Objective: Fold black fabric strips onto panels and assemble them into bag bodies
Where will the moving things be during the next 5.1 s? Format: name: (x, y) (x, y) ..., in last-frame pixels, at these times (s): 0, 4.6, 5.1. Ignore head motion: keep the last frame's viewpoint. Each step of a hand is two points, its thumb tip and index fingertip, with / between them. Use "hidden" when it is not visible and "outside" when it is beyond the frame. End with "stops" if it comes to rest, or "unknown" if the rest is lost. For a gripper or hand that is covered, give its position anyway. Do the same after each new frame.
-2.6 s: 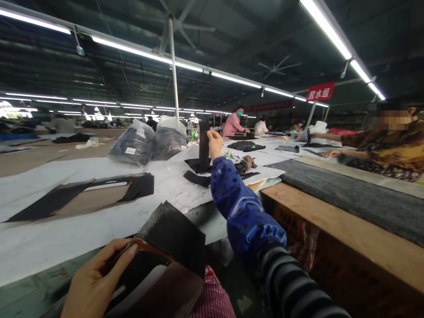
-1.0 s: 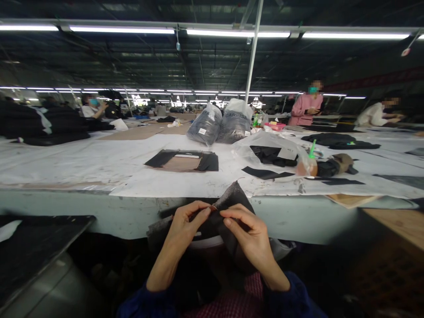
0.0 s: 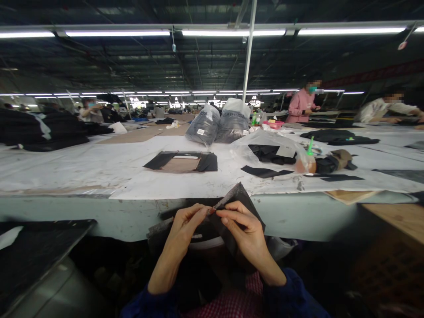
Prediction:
right hand: (223, 217)/(216, 212) (396, 196)/(396, 194) (313, 174)/(309, 173)

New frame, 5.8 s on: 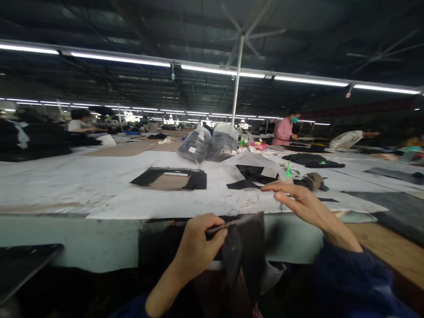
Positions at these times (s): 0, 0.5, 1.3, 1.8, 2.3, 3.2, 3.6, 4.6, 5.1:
black and tan bag panel: (222, 256) (197, 227) (176, 191) (176, 191) (181, 197) stops
left hand: (218, 226)/(220, 233) (200, 192)/(201, 194) (157, 204)/(163, 207) (196, 207)/(201, 208) (213, 214)/(216, 208) (208, 208)/(213, 211) (207, 206)/(209, 209) (204, 207)/(206, 209) (205, 210)/(206, 213)
right hand: (274, 193)/(265, 190) (230, 190)/(226, 185) (213, 224)/(209, 201) (225, 215)/(222, 206) (233, 220)/(229, 204) (231, 218)/(226, 216) (236, 214)/(230, 211) (233, 213)/(227, 214) (234, 212)/(230, 212)

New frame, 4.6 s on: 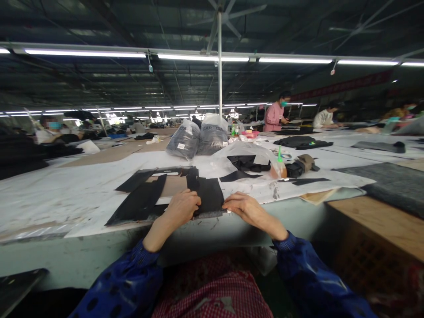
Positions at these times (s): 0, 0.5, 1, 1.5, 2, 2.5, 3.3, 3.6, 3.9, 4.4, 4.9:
black and tan bag panel: (167, 198) (168, 197) (168, 200) (167, 200) (166, 201) (166, 200) (162, 203) (166, 207) (170, 207) stops
left hand: (197, 205)/(199, 207) (197, 209)/(198, 212) (197, 220)/(196, 215) (196, 220)/(196, 211) (196, 219)/(197, 209) (199, 217)/(200, 211) (196, 193)/(196, 189) (212, 202)/(214, 200) (223, 206)/(223, 209) (222, 206)/(222, 207) (221, 202)/(221, 206)
right hand: (227, 208)/(221, 210) (228, 207)/(224, 207) (218, 197)/(216, 199) (201, 206)/(194, 210) (223, 200)/(221, 202) (224, 211)/(221, 210) (230, 203)/(229, 206) (233, 201)/(230, 205) (234, 198)/(231, 200) (232, 204)/(232, 203) (234, 201)/(232, 202)

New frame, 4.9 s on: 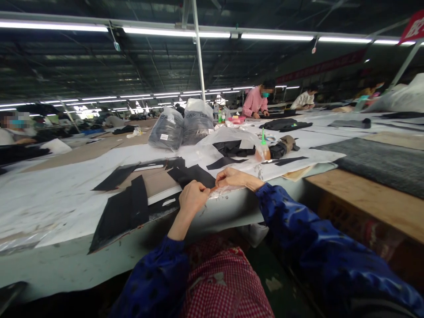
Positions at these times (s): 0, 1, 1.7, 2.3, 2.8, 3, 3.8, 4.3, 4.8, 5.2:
black and tan bag panel: (156, 198) (156, 197) (155, 197) (157, 192) (156, 192) (156, 192) (157, 190) (148, 193) (152, 192) (153, 193)
left hand: (207, 189)/(207, 193) (208, 192)/(204, 196) (200, 195)/(199, 193) (197, 192)/(196, 195) stops
right hand: (220, 186)/(218, 188) (220, 188)/(220, 183) (214, 189)/(211, 188) (209, 188)/(212, 186) (206, 191)/(212, 186) (203, 191)/(212, 186) (205, 172)/(211, 174) (196, 194)/(196, 190) (193, 196)/(197, 190) (192, 196)/(197, 191)

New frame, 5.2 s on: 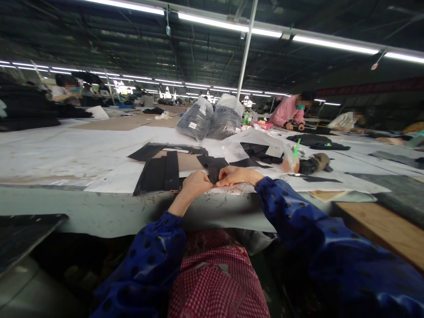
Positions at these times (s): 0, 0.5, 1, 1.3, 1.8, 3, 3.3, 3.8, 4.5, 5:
black and tan bag panel: (183, 173) (182, 170) (187, 170) (187, 169) (188, 168) (190, 165) stops
left hand: (211, 187)/(211, 189) (210, 186)/(209, 189) (217, 179)/(214, 185) (206, 185)/(204, 185) (203, 185)/(203, 186) (202, 178)/(202, 180) (201, 184)/(200, 186) stops
right hand: (216, 187)/(222, 183) (213, 188)/(222, 184) (218, 180)/(220, 179) (218, 184)/(219, 181) (215, 185)/(219, 182) (214, 183)/(215, 181) (213, 183)/(215, 180) (213, 183)/(215, 181) (206, 181)/(216, 180) (218, 180)/(220, 178)

